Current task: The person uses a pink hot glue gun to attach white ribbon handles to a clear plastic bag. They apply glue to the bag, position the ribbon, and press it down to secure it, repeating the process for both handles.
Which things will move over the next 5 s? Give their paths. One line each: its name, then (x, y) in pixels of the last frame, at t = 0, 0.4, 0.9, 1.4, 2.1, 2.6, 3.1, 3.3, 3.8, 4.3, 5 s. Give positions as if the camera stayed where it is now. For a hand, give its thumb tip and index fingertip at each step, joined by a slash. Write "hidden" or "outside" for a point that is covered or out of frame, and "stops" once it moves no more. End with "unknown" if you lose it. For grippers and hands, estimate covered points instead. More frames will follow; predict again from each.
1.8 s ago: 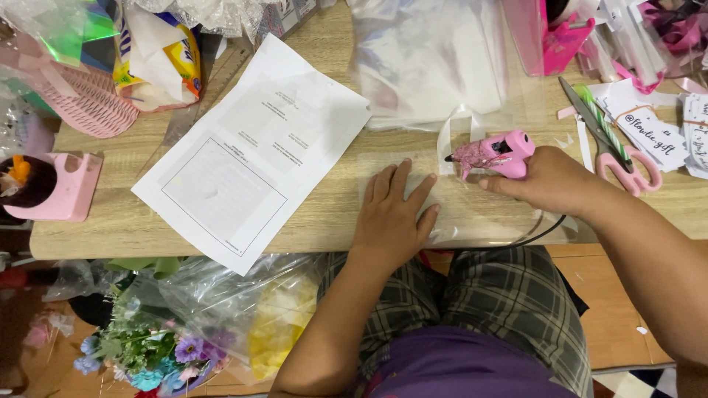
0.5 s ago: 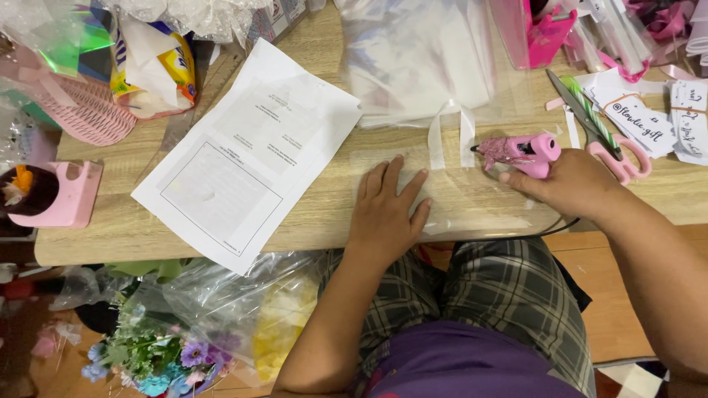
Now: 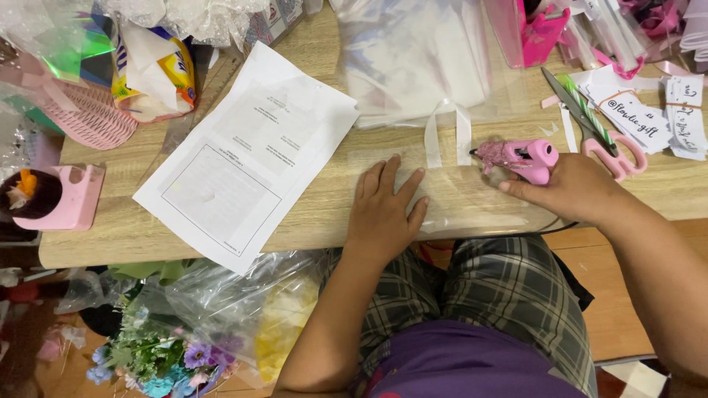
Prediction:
pink hot glue gun: (520, 158) (515, 153) (469, 142) (497, 144) (508, 145) (545, 133) (512, 149) (507, 146) (480, 142) (227, 170) (224, 172)
left hand: (424, 201)/(421, 172) (425, 198)/(421, 169) (424, 194)/(421, 167) (423, 194)/(420, 168) (422, 193)/(420, 167) (422, 191)/(420, 165) (447, 202)/(434, 177) (501, 219)/(467, 190) (481, 202)/(458, 189) (246, 225)/(230, 229) (245, 214)/(221, 188)
right hand: (501, 188)/(562, 200) (505, 179)/(512, 179) (467, 174)/(486, 166) (482, 173)/(517, 186) (505, 176)/(527, 181) (527, 164)/(525, 164) (499, 176)/(488, 151) (491, 176)/(485, 148) (484, 185)/(481, 152) (503, 181)/(483, 157) (503, 180)/(489, 161)

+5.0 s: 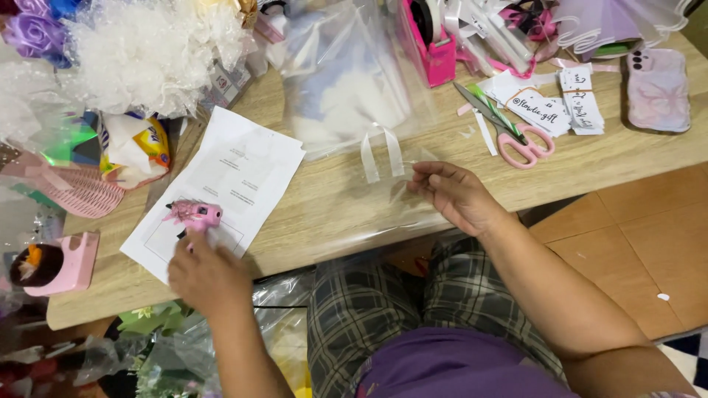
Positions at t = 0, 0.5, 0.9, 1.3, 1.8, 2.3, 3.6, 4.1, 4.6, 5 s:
white ribbon strip: hidden hidden hidden (499, 67) (496, 76) (395, 183) (342, 193) (344, 196) (359, 185) (363, 165)
left hand: (218, 250)/(193, 230) (339, 224)/(335, 199) (340, 227)/(344, 196) (339, 227)/(342, 197) (338, 222)/(341, 193) (347, 219)/(361, 210) (330, 190)/(328, 188) (333, 190)/(333, 187) (342, 193)/(337, 186) (347, 198)/(346, 182)
right hand: (432, 180)/(417, 166) (458, 148)/(452, 130) (501, 84)/(489, 80) (505, 68)/(501, 68) (501, 61)/(500, 56) (396, 164)/(394, 162) (419, 189)/(417, 167) (375, 215)/(367, 202) (381, 202)/(380, 200) (395, 171)/(391, 162)

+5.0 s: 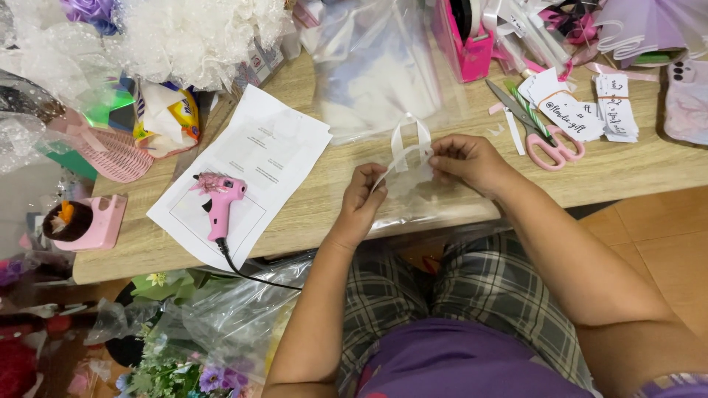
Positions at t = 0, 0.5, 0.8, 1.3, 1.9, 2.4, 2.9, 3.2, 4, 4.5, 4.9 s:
white ribbon strip: (403, 155) (407, 134) (409, 133) (411, 123) (403, 127) stops
left hand: (384, 187)/(385, 170) (387, 190)/(394, 176) (395, 183)/(400, 173) (394, 158)/(401, 146) (383, 166)/(382, 150) (384, 172)/(382, 153) (385, 170)/(383, 153) stops
right hand: (433, 164)/(430, 155) (433, 145)/(433, 124) (433, 144)/(434, 125) (435, 144)/(437, 123) (429, 148)/(430, 130) (428, 149)/(428, 132) (426, 150)/(426, 136) (426, 149)/(427, 142) (434, 162)/(430, 159) (429, 166)/(422, 159) (434, 172)/(421, 157)

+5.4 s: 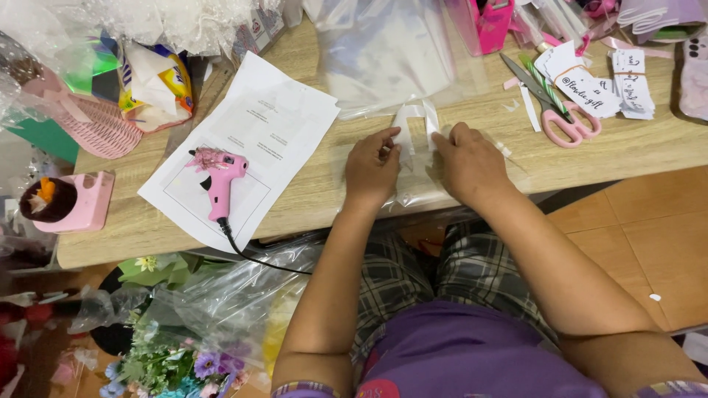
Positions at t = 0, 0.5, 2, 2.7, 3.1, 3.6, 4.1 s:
left hand: (398, 151)/(397, 132) (398, 149)/(396, 127) (391, 155)/(405, 157) (384, 159)/(393, 142) stops
right hand: (446, 158)/(433, 139) (411, 147)/(413, 142) (410, 129)/(413, 129) (420, 152)/(412, 148) (420, 152)/(412, 144) (424, 152)/(417, 138) (419, 158)/(416, 141)

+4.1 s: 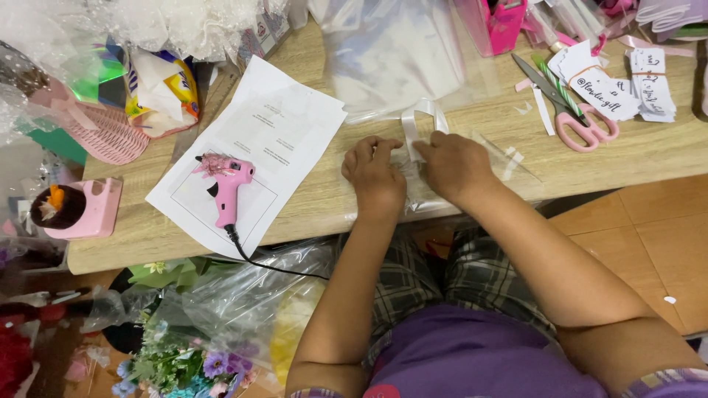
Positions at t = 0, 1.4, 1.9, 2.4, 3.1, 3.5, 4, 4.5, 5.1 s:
left hand: (388, 168)/(397, 149) (414, 169)/(414, 130) (415, 176)/(424, 133) (418, 174)/(411, 166) (417, 173)/(412, 171) (418, 167)/(411, 163) (411, 170)/(409, 164) (410, 169)/(409, 161) (413, 170)/(411, 152)
right hand: (425, 167)/(421, 149) (462, 176)/(470, 122) (462, 174)/(449, 131) (453, 166)/(440, 157) (461, 170)/(440, 141) (460, 165)/(439, 137) (455, 162)/(449, 139) (456, 162)/(445, 144) (457, 159)/(445, 146)

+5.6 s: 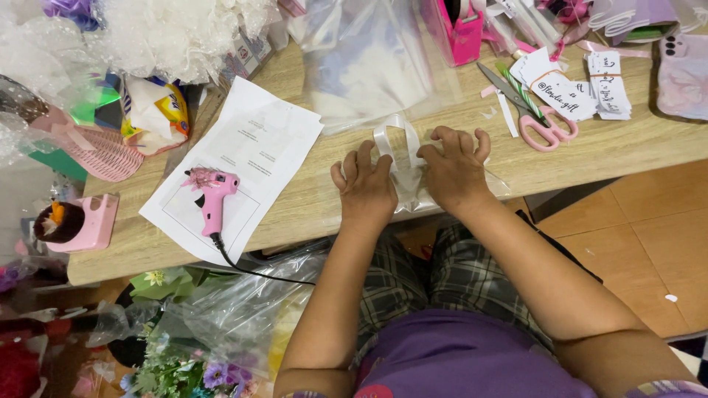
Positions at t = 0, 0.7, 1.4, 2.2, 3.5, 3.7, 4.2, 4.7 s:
left hand: (386, 173)/(388, 167) (384, 170)/(389, 168) (381, 172)/(389, 167) (377, 174)/(389, 159) (381, 173)/(386, 154) (382, 174)/(385, 160) (382, 172)/(384, 161) (376, 172)/(382, 153)
right hand: (430, 165)/(424, 157) (430, 161)/(422, 157) (430, 167)/(419, 159) (402, 189)/(419, 157) (397, 189)/(418, 142) (397, 191)/(418, 152) (399, 187)/(417, 153) (397, 188)/(415, 143)

